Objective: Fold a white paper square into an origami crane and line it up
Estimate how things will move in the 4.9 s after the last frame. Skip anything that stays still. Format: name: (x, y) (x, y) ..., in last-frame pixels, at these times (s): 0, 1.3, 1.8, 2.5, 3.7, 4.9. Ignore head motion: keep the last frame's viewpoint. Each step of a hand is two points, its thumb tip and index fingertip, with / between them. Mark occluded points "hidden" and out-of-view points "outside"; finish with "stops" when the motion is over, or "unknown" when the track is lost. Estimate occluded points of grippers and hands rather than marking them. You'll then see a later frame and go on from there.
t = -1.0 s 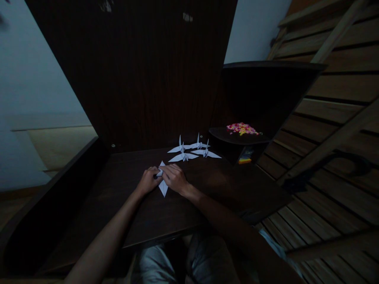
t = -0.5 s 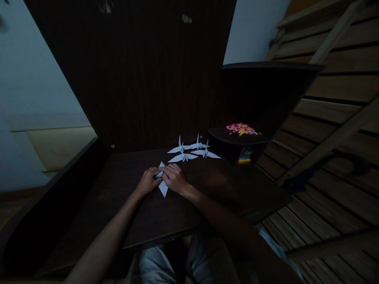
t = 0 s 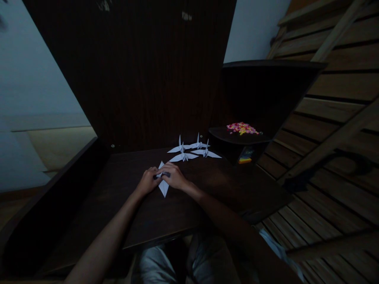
left hand: (162, 177)/(162, 178) (161, 177)/(163, 176) (161, 176)/(161, 175) (161, 174)/(161, 172) (167, 183)/(165, 170) (167, 183)/(166, 166)
right hand: (163, 175)/(156, 176) (160, 177)/(155, 172) (166, 177)/(163, 172) (166, 175)/(163, 166) (165, 177)/(164, 171) (164, 179)/(164, 173)

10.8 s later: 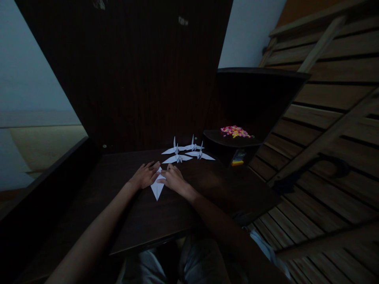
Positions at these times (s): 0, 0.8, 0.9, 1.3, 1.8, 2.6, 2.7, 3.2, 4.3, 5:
partly folded white origami paper: (158, 182) (158, 180) (158, 180) (159, 180) (161, 183) (162, 186) (162, 186) (160, 182) (157, 176) (157, 172)
left hand: (159, 173)/(161, 166) (157, 172)/(155, 167) (157, 173)/(155, 166) (158, 170)/(158, 167) (161, 171)/(161, 170) (163, 173)/(163, 173) (163, 173)/(163, 174) (160, 169)/(159, 171) (159, 167)/(157, 166) (156, 164)/(153, 158)
right hand: (157, 180)/(160, 175) (158, 179)/(159, 167) (159, 178)/(159, 165) (161, 168)/(161, 167) (162, 165)/(161, 168) (159, 167)/(157, 171) (160, 166)/(158, 172) (160, 167)/(158, 166) (161, 166)/(163, 171) (162, 166)/(163, 167)

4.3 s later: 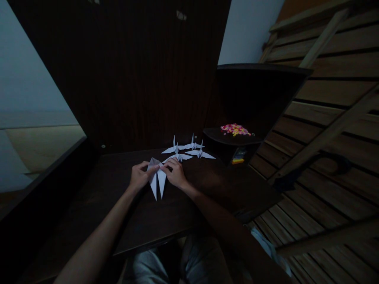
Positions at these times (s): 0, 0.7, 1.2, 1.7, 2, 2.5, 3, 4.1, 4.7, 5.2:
partly folded white origami paper: (157, 176) (157, 171) (160, 167) (161, 169) (162, 175) (163, 180) (158, 174) (160, 177) stops
left hand: (159, 167)/(157, 166) (156, 163)/(153, 158) (158, 165)/(155, 161) (162, 169)/(160, 165) (165, 175)/(164, 168) (166, 183)/(167, 174) (157, 176)/(155, 170) (158, 173)/(162, 173) stops
right hand: (161, 166)/(163, 170) (162, 165)/(163, 167) (165, 163)/(166, 161) (163, 164)/(166, 167) (165, 161)/(167, 165) (169, 157)/(172, 163) (170, 164)/(169, 165) (162, 173)/(161, 173) stops

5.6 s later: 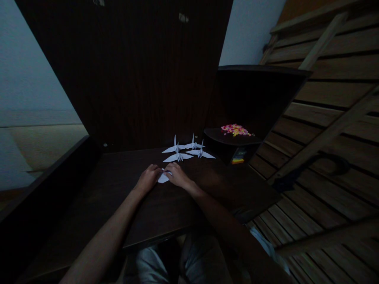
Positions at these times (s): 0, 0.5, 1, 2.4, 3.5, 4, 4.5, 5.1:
left hand: (160, 173)/(163, 174) (160, 177)/(163, 179) (161, 178)/(164, 173) (161, 178)/(161, 176) (159, 179)/(158, 176) (163, 184)/(167, 177) (164, 182)/(167, 181) (162, 177)/(166, 175)
right hand: (165, 174)/(163, 174) (166, 175)/(164, 177) (166, 176)/(162, 172) (165, 176)/(163, 175) (168, 176)/(169, 176) (166, 181)/(164, 172) (166, 180)/(165, 176) (167, 176)/(166, 172)

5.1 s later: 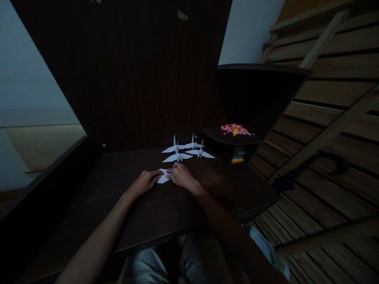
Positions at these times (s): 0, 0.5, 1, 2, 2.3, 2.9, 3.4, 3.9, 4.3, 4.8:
left hand: (161, 177)/(165, 175) (157, 179)/(166, 178) (154, 178)/(161, 178) (153, 178)/(159, 172) (158, 181)/(163, 176) (162, 184)/(164, 177) (162, 184)/(165, 174) (159, 179)/(165, 174) (153, 178)/(163, 171) (159, 175)/(163, 168)

